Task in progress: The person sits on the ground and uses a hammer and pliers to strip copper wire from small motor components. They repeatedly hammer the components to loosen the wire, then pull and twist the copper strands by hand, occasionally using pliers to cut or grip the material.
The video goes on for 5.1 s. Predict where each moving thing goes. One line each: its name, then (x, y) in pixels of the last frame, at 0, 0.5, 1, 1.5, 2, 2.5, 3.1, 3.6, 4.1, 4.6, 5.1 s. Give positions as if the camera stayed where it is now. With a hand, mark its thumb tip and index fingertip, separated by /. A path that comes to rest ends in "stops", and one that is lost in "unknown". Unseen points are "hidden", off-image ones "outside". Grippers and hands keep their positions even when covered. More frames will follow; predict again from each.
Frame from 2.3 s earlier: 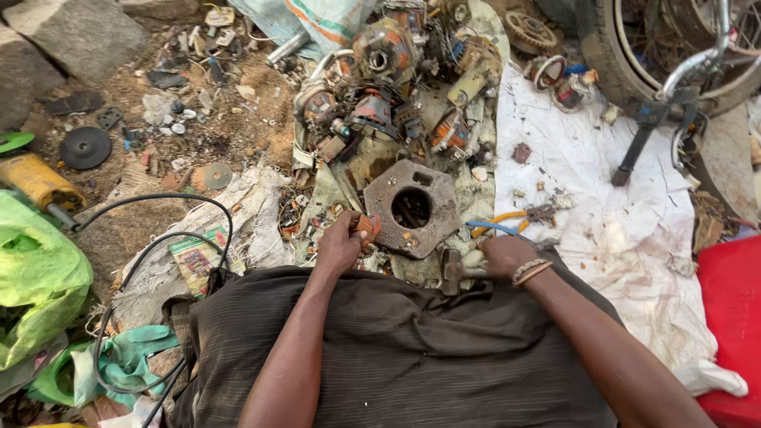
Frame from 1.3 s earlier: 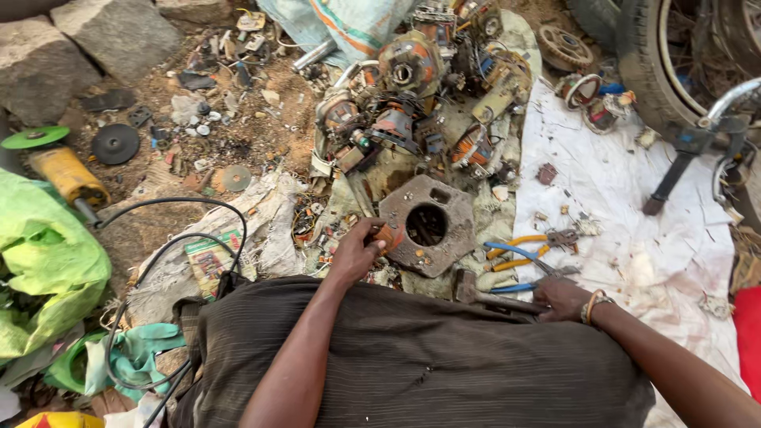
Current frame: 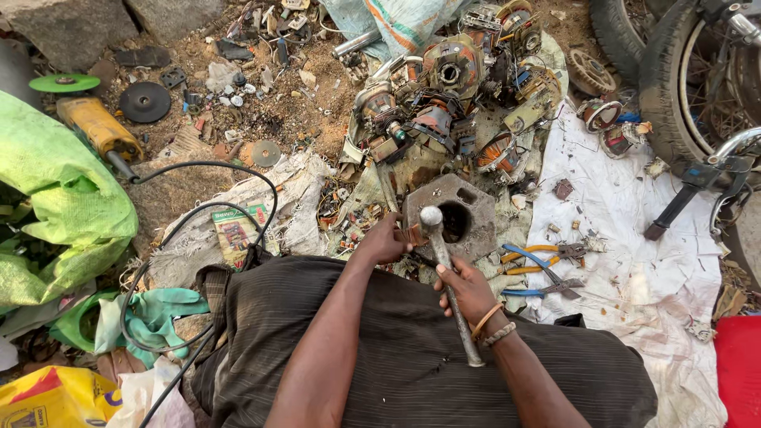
metal-handled hammer: (447, 267) (467, 257) (468, 250) (447, 249) (471, 289) (464, 324) stops
copper wire coil: (411, 237) (419, 232) (417, 233) (417, 232) (422, 235) (436, 235) (447, 243) (445, 234) (448, 243) (445, 244) (441, 251)
left hand: (410, 244)/(403, 219) (410, 249)/(403, 228) (405, 254)/(405, 224) (404, 252)/(406, 221) (420, 246)/(401, 222) (433, 247)/(430, 233) (439, 232)/(432, 234) (445, 239)/(446, 232) (445, 249)/(453, 232) (445, 254)/(450, 246) (441, 261)/(448, 252)
right hand: (441, 267)/(437, 259) (462, 260)/(455, 262) (474, 269)/(472, 244) (456, 259)/(457, 236) (479, 291)/(465, 284) (448, 254)/(466, 234) (438, 249)/(449, 238) (452, 239)/(458, 236) (456, 249)/(464, 249) (457, 251)/(451, 236) (480, 249)/(476, 237)

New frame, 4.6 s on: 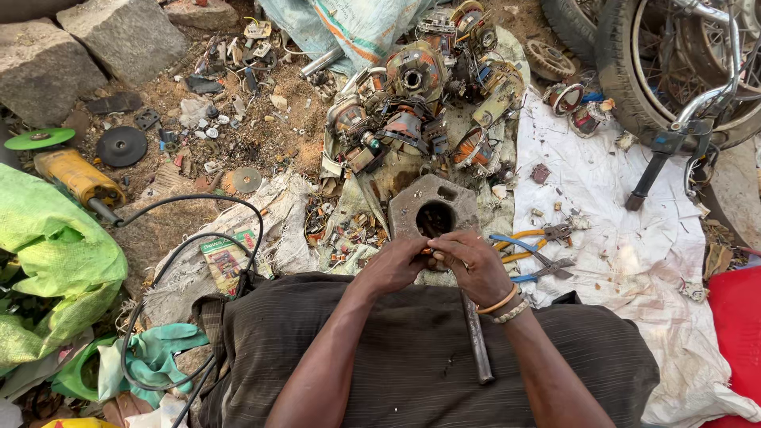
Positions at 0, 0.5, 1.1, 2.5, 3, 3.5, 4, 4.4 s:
copper wire coil: (428, 252) (426, 259) (428, 265) (420, 255) (406, 226) (416, 234) (426, 241) (424, 254)
dark ferrite core fragment: hidden hidden hidden (456, 266) (482, 251) (332, 258) hidden hidden
left hand: (430, 262)/(434, 252) (427, 269)/(433, 258) (433, 243)/(429, 267) (435, 271)/(425, 269) (419, 223)/(417, 228) (393, 217)/(401, 220) (421, 247)/(423, 232) (420, 250)/(419, 231)
right hand: (440, 257)/(431, 243) (461, 252)/(456, 240) (443, 253)/(444, 255) (459, 265)/(450, 268) (491, 234)/(483, 231) (283, 292)/(277, 221) (428, 260)/(429, 247) (429, 256)/(427, 250)

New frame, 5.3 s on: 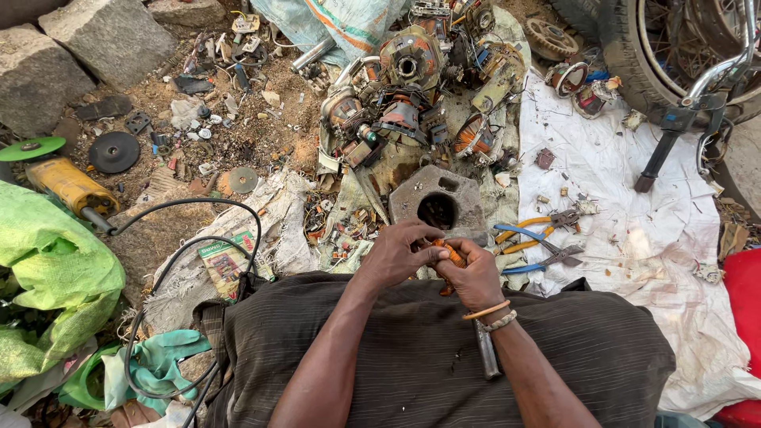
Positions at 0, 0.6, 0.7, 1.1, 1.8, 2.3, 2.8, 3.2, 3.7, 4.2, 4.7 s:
copper wire coil: (448, 254) (441, 273) (441, 273) (446, 258) (444, 256) (429, 243) (437, 234) (430, 231) (438, 225) (437, 213) (434, 213)
left hand: (446, 252)/(440, 238) (408, 227)/(413, 211) (427, 245)/(432, 227) (438, 254)/(423, 254) (433, 237)/(431, 235) (400, 209)/(395, 203) (433, 238)/(431, 240) (411, 212)/(412, 216) (444, 245)/(434, 230) (438, 239)/(433, 227) (433, 233)/(432, 231)
right hand: (434, 256)/(437, 249) (433, 267)/(426, 261) (436, 264)/(429, 258) (434, 258)/(442, 261) (439, 270)/(440, 255) (443, 263)/(438, 249) (453, 250)/(454, 237) (454, 249)/(453, 239) (454, 244)/(456, 231) (447, 251)/(449, 238) (441, 252)/(451, 243)

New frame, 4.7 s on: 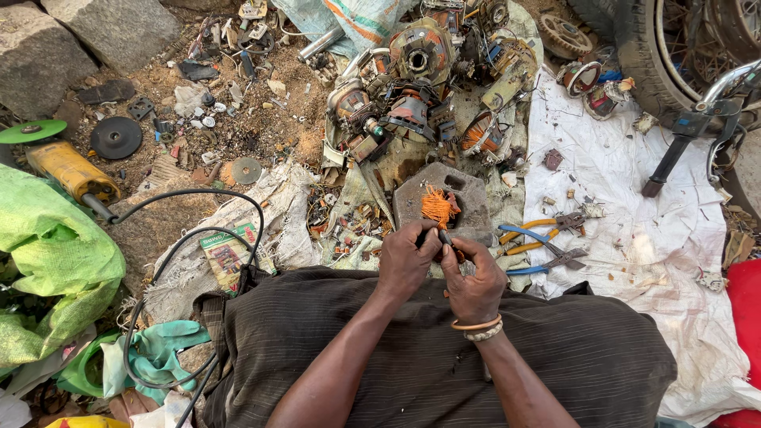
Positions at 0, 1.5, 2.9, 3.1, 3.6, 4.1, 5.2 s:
copper wire coil: (439, 212) (439, 219) (414, 194) (417, 191) (433, 216) (435, 235) (446, 241)
dark ferrite core fragment: (444, 238) (448, 244) (360, 214) hidden hidden hidden hidden
left hand: (437, 232)/(436, 229) (443, 236)/(438, 230) (423, 220)/(419, 203) (424, 217)/(419, 198) (424, 218)/(425, 211) (430, 228)/(424, 202) (426, 229)/(424, 226)
right hand: (446, 251)/(455, 242) (458, 241)/(451, 246) (384, 284)/(422, 197) (377, 252)/(409, 187) (434, 254)/(430, 241) (436, 250)/(433, 238) (452, 245)/(448, 231)

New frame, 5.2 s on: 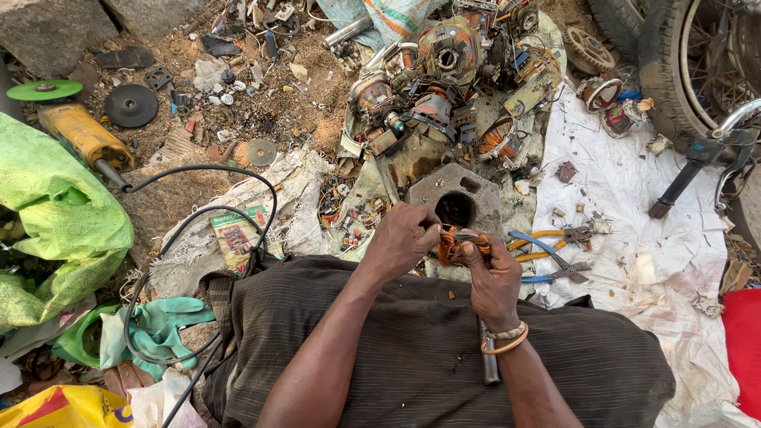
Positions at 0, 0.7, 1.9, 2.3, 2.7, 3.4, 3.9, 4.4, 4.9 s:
copper wire coil: (458, 244) (465, 248) (459, 248) (453, 254) (441, 248) (431, 251) (425, 237) (423, 236) (441, 246)
dark ferrite core fragment: hidden hidden (459, 232) (448, 215) outside hidden hidden hidden hidden
left hand: (440, 229)/(437, 227) (453, 239)/(457, 230) (450, 235)/(454, 215) (442, 212)/(448, 210) outside (438, 232)/(434, 232) (415, 210)/(424, 218) (433, 245)/(430, 203) (445, 250)/(448, 216)
right hand: (464, 248)/(461, 233) (458, 252)/(466, 228) (465, 251)/(476, 238) (464, 255)/(471, 243) (453, 246)/(461, 234) (437, 260)/(451, 232) (445, 256)/(447, 236) (449, 254)/(448, 235) (463, 251)/(461, 234)

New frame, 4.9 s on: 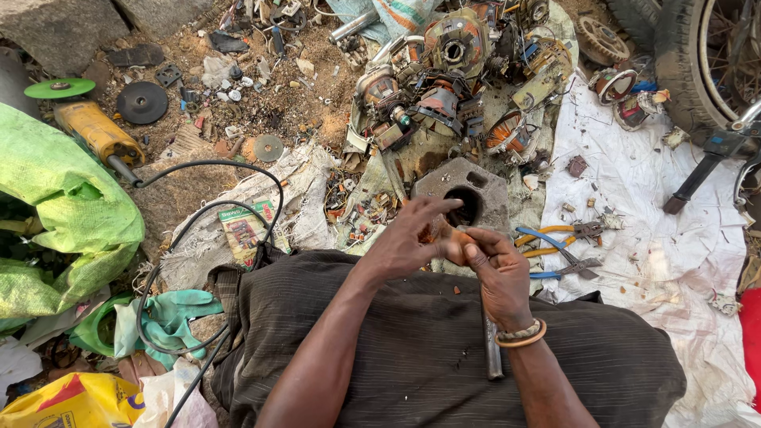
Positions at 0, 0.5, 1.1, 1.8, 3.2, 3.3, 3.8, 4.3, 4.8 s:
metal-handled hammer: (491, 339) (491, 339) (487, 287) (460, 261) (488, 298) (488, 303) (484, 315) stops
copper wire coil: (448, 244) (444, 243) (432, 229) (426, 234) (429, 235) (432, 236) (449, 232) (434, 219) (448, 237)
left hand: (452, 248)/(455, 214) (457, 268)/(452, 239) (430, 220)/(432, 211) (418, 223)/(413, 216) (428, 232)/(419, 217) (429, 230)/(423, 218) (450, 241)/(448, 225) (446, 221)/(448, 210) (455, 230)/(459, 216)
right hand: (470, 249)/(469, 232) (458, 250)/(459, 232) (475, 270)/(492, 267) (451, 265)/(465, 232) (490, 287)/(490, 272) (486, 286)/(494, 268) (466, 238)/(464, 222) (493, 239)/(487, 227) (463, 235)/(464, 229)

